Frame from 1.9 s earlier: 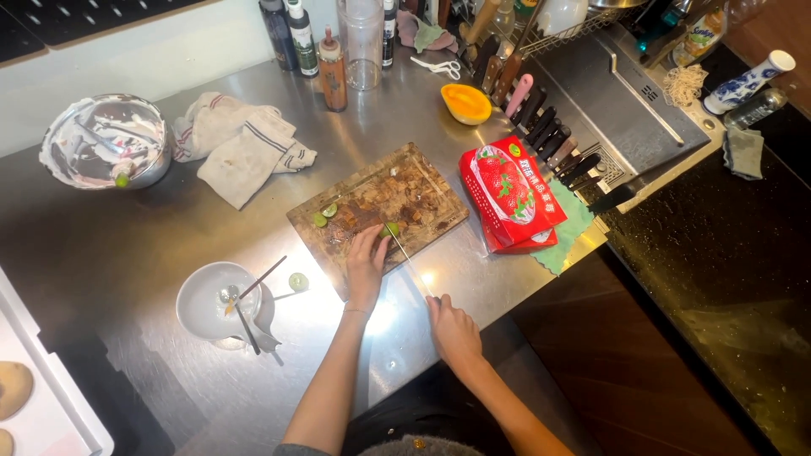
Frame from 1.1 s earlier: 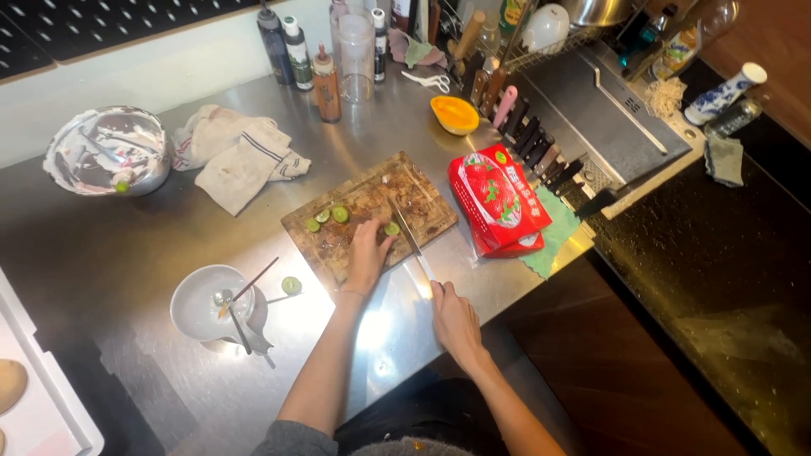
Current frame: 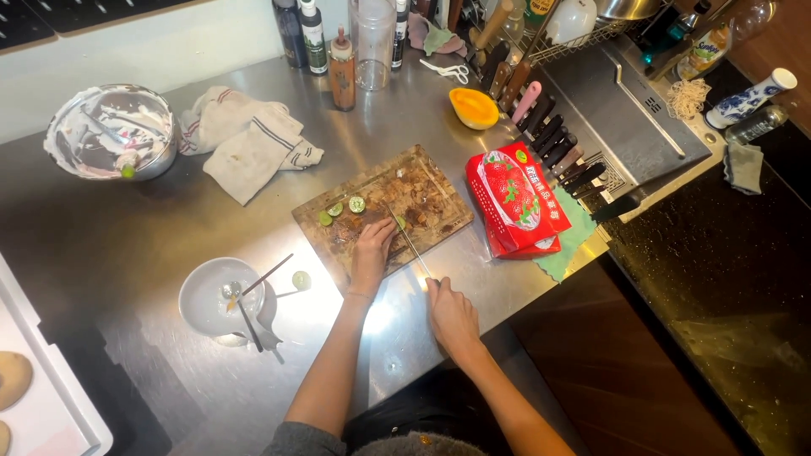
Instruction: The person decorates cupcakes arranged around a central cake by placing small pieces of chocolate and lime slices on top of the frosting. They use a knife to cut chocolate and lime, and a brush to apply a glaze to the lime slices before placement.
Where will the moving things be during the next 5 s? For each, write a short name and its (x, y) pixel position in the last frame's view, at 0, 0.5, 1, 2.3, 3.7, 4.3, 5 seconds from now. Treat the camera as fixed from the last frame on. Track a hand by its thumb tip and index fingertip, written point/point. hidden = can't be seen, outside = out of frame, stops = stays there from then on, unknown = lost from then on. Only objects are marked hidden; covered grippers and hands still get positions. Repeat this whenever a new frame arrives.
black-handled knife: (417, 253) (418, 258) (437, 196) (447, 212) stops
long wooden-handled glaze brush: (262, 279) (262, 279) (262, 279) (262, 279) (219, 278) outside outside
lime wedge: hidden hidden (384, 223) (472, 195) outside outside outside
left hand: (396, 232)/(399, 225) (388, 224)/(389, 220) (390, 228)/(383, 219) (478, 207)/(469, 192) outside outside outside
right hand: (428, 280)/(439, 291) (436, 297)/(447, 310) (451, 235)/(461, 234) (800, 239)/outside (233, 264)/(229, 272) outside outside

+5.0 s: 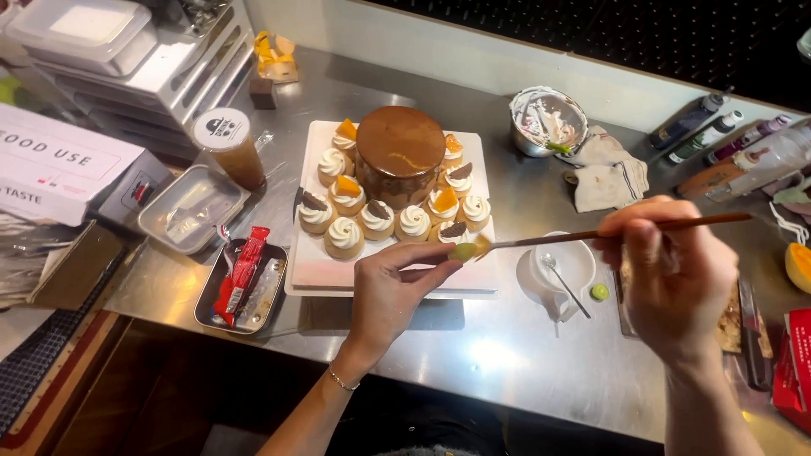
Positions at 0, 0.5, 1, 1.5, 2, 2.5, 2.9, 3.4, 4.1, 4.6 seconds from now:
long wooden-handled glaze brush: (608, 233) (578, 219) (580, 226) (616, 243) (685, 271) outside outside outside outside (752, 231)
lime wedge: (464, 252) (433, 249) (306, 209) (312, 204) (304, 211) stops
lime wedge: (643, 264) (643, 264) (643, 264) (643, 264) (643, 264) (643, 264) hidden hidden (660, 249) (595, 262)
left hand: (457, 269)/(453, 244) (430, 267)/(422, 242) (309, 225)/(308, 215) (305, 211)/(304, 204) (306, 206)/(298, 198) (667, 330)/(666, 324) (605, 267)/(605, 261) (623, 270)/(640, 255) (672, 260)/(671, 251) (614, 278)/(604, 254)
right hand: (645, 224)/(620, 224) (607, 210)/(580, 217) (609, 212)/(589, 222) (680, 240)/(651, 248) (762, 295)/(729, 294) outside outside outside outside outside/(770, 227)

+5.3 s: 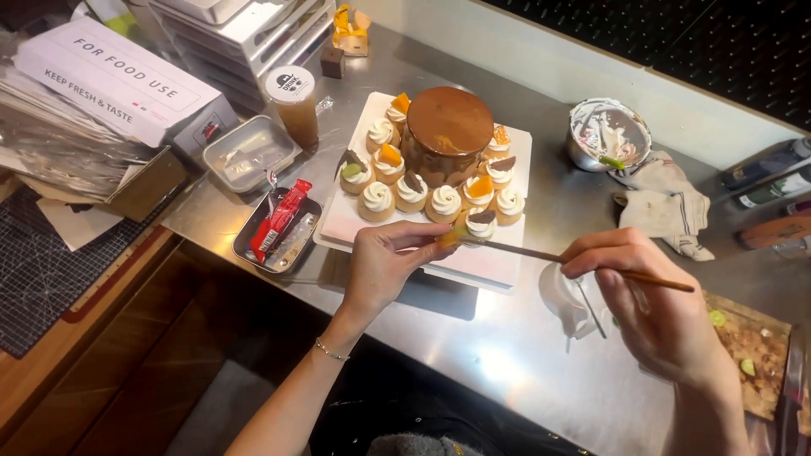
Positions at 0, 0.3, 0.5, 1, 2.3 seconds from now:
long wooden-handled glaze brush: (573, 262) (565, 265) (558, 275) (628, 277) outside
lime wedge: (449, 238) (438, 241) (438, 244) (419, 188) (453, 191)
left hand: (448, 249)/(447, 222) (435, 252)/(435, 227) (431, 253)/(431, 229) (416, 195)/(414, 185) (687, 319)/(680, 314)
right hand: (608, 273)/(574, 270) (602, 272)/(571, 272) (590, 282)/(560, 284) (674, 293)/(641, 289) outside

